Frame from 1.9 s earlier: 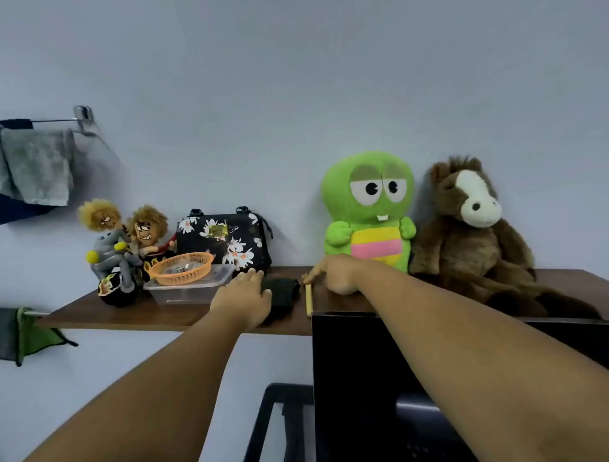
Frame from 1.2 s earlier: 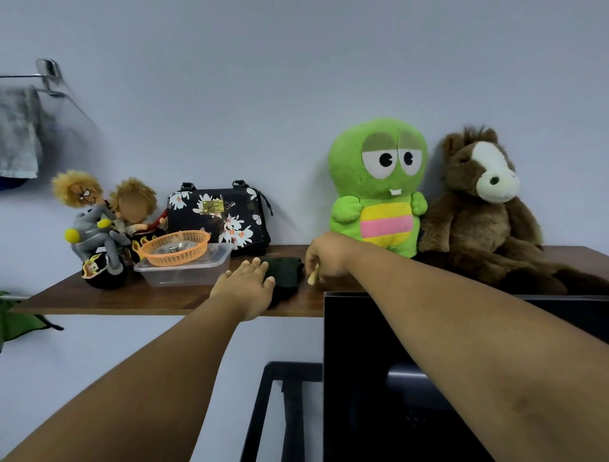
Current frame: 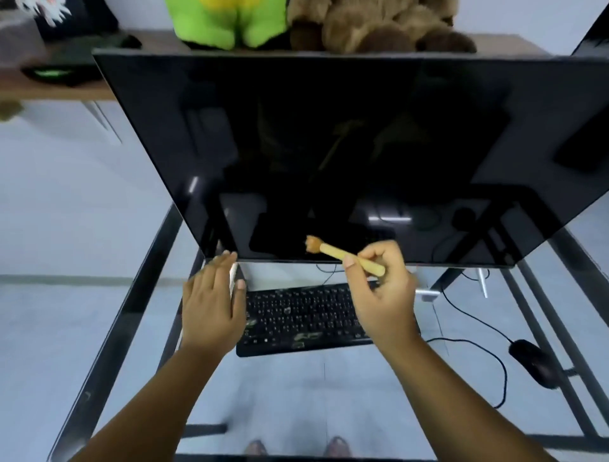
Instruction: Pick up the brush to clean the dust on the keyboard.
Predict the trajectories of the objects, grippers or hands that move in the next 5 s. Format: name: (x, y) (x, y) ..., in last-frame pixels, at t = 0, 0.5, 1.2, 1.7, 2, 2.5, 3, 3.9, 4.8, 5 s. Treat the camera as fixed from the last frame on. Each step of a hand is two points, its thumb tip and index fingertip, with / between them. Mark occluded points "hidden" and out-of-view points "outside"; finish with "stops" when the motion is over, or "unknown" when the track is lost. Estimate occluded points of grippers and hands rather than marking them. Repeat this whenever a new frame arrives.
small wooden-handled brush: (344, 255) (272, 291) (262, 300) (290, 302) (299, 301) (331, 299) (363, 291) (386, 297) (413, 300) (403, 306)
left hand: (239, 279)/(236, 254) (231, 323)/(227, 294) (227, 332)/(230, 300) (230, 328)/(230, 300) (239, 318)/(231, 294) (267, 322)/(253, 292) (290, 321)/(277, 291) (319, 323)/(307, 293) (324, 325)/(311, 296) (322, 326)/(311, 297)
right hand: (350, 258)/(361, 264) (274, 293)/(272, 287) (265, 303)/(263, 298) (293, 306)/(290, 301) (304, 304)/(302, 298) (336, 304)/(332, 298) (365, 294)/(361, 289) (394, 301)/(389, 297) (419, 306)/(414, 302) (412, 311)/(405, 308)

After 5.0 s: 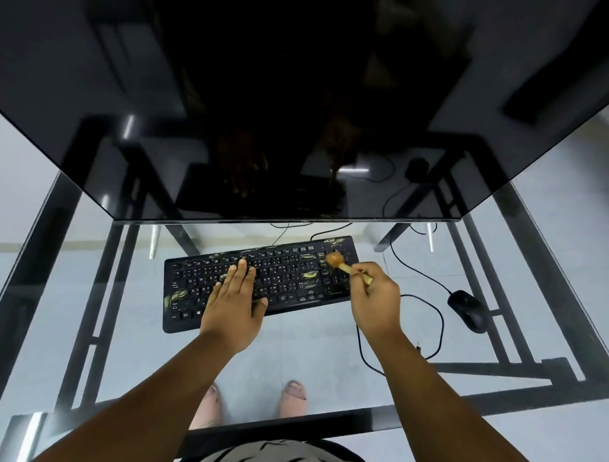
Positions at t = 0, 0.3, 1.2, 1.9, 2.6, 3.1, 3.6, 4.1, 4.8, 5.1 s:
small wooden-handled brush: (349, 269) (353, 267) (204, 273) (197, 293) (218, 297) (210, 297) (192, 307) (183, 330) (236, 313) (268, 293)
left hand: (263, 294)/(250, 263) (254, 295)/(240, 265) (189, 338)/(151, 279) (189, 338)/(148, 282) (187, 337)/(145, 288) (183, 341)/(147, 289) (181, 344)/(146, 291) (177, 348)/(146, 291) (169, 331)/(143, 290) (185, 326)/(172, 288)
right hand: (358, 273)/(351, 270) (360, 271)/(355, 267) (205, 274)/(201, 272) (204, 293)/(199, 288) (220, 301)/(214, 293) (210, 302)/(208, 295) (195, 311)/(191, 304) (191, 331)/(183, 329) (242, 317)/(234, 312) (268, 300)/(265, 291)

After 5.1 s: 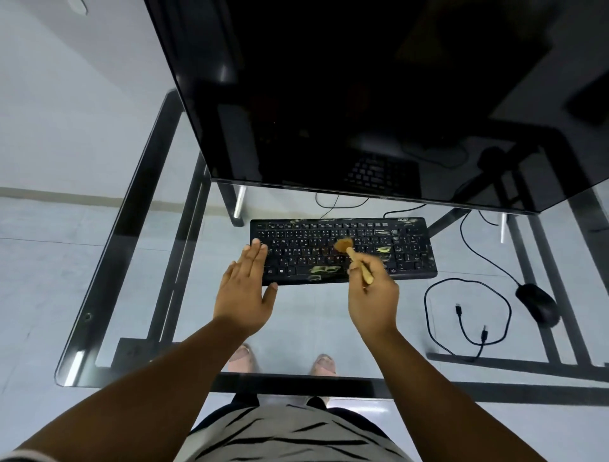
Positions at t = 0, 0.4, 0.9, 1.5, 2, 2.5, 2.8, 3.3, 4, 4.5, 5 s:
small wooden-handled brush: (355, 259) (364, 275) (378, 284) (353, 280) (349, 269) (385, 275) (404, 268) (424, 257) (403, 241) (428, 265) (409, 280)
left hand: (274, 280)/(262, 245) (294, 289)/(281, 253) (299, 290)/(281, 254) (294, 294)/(270, 249) (292, 296)/(268, 247) (312, 293)/(304, 247) (331, 290)/(320, 246) (345, 287)/(333, 245) (352, 287)/(341, 245) (359, 291)/(339, 244) (358, 293)/(339, 245)
right hand: (355, 266)/(353, 257) (369, 278)/(364, 272) (378, 287)/(374, 287) (355, 284)/(354, 285) (348, 277)/(346, 269) (386, 282)/(384, 276) (403, 275)/(401, 269) (423, 264)/(423, 254) (405, 249)/(402, 237) (428, 272)/(426, 262) (412, 288)/(408, 278)

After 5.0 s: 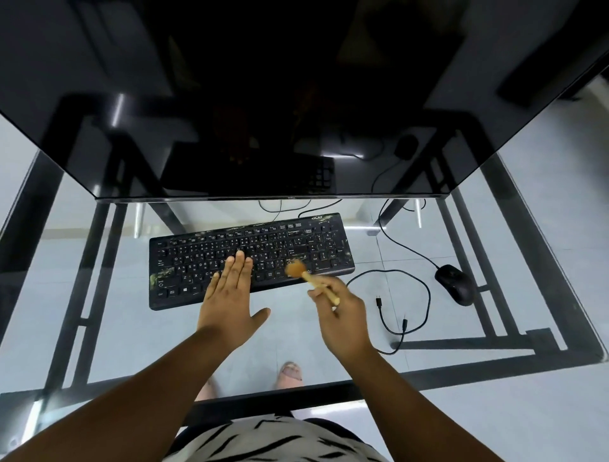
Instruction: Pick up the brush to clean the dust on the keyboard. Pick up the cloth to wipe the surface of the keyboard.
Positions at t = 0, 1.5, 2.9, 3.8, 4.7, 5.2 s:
small wooden-handled brush: (313, 281) (356, 237) (359, 242) (242, 318) (242, 334) (242, 334)
left hand: (270, 301)/(244, 253) (283, 286)/(256, 240) (265, 285)/(237, 243) (171, 288)/(160, 260) (177, 282)/(154, 260) (181, 272)/(153, 251)
right hand: (317, 289)/(312, 279) (356, 244)/(355, 234) (351, 248)/(351, 240) (268, 318)/(255, 309) (325, 248)/(347, 234) (324, 243)/(342, 242)

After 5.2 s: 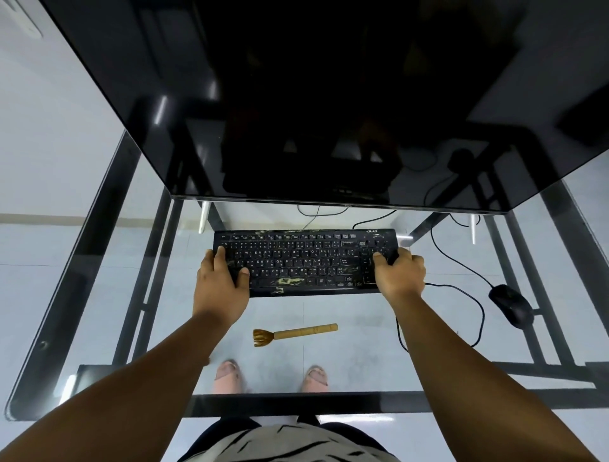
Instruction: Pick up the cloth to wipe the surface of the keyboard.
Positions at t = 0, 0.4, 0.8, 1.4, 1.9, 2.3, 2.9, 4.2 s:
dark green folded cloth: hidden hidden outside outside outside outside hidden (263, 239)
left hand: (243, 269)/(217, 247) (236, 248)/(217, 220) (131, 128)/(105, 66) outside outside outside outside (208, 273)/(207, 242)
right hand: (378, 252)/(394, 252) (364, 220)/(384, 204) (282, 66)/(303, 30) outside outside outside unknown

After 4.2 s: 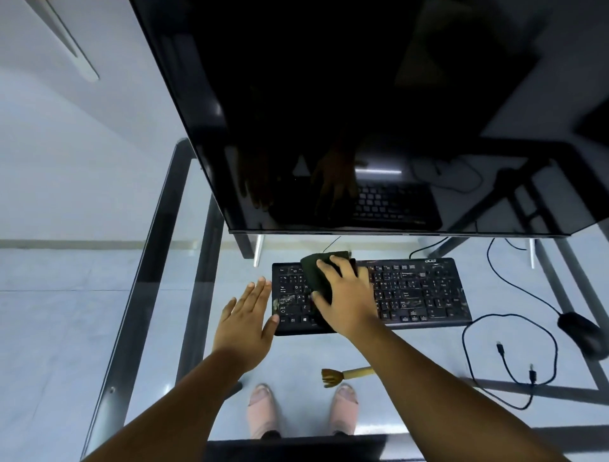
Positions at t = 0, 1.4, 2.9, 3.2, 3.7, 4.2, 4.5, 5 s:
dark green folded cloth: (322, 272) (307, 276) (291, 304) (288, 308) (291, 303) (290, 318) (313, 308) (306, 316)
left hand: (275, 313)/(267, 278) (275, 316)/(266, 279) (273, 342)/(273, 266) (272, 342)/(273, 266) (272, 342)/(273, 266) (272, 343)/(272, 266) (270, 314)/(272, 269) (275, 309)/(271, 270)
right hand: (315, 292)/(320, 261) (319, 286)/(302, 276) (309, 313)/(283, 309) (306, 322)/(278, 320) (315, 310)/(285, 308) (310, 326)/(280, 326) (330, 321)/(305, 304) (320, 326)/(293, 319)

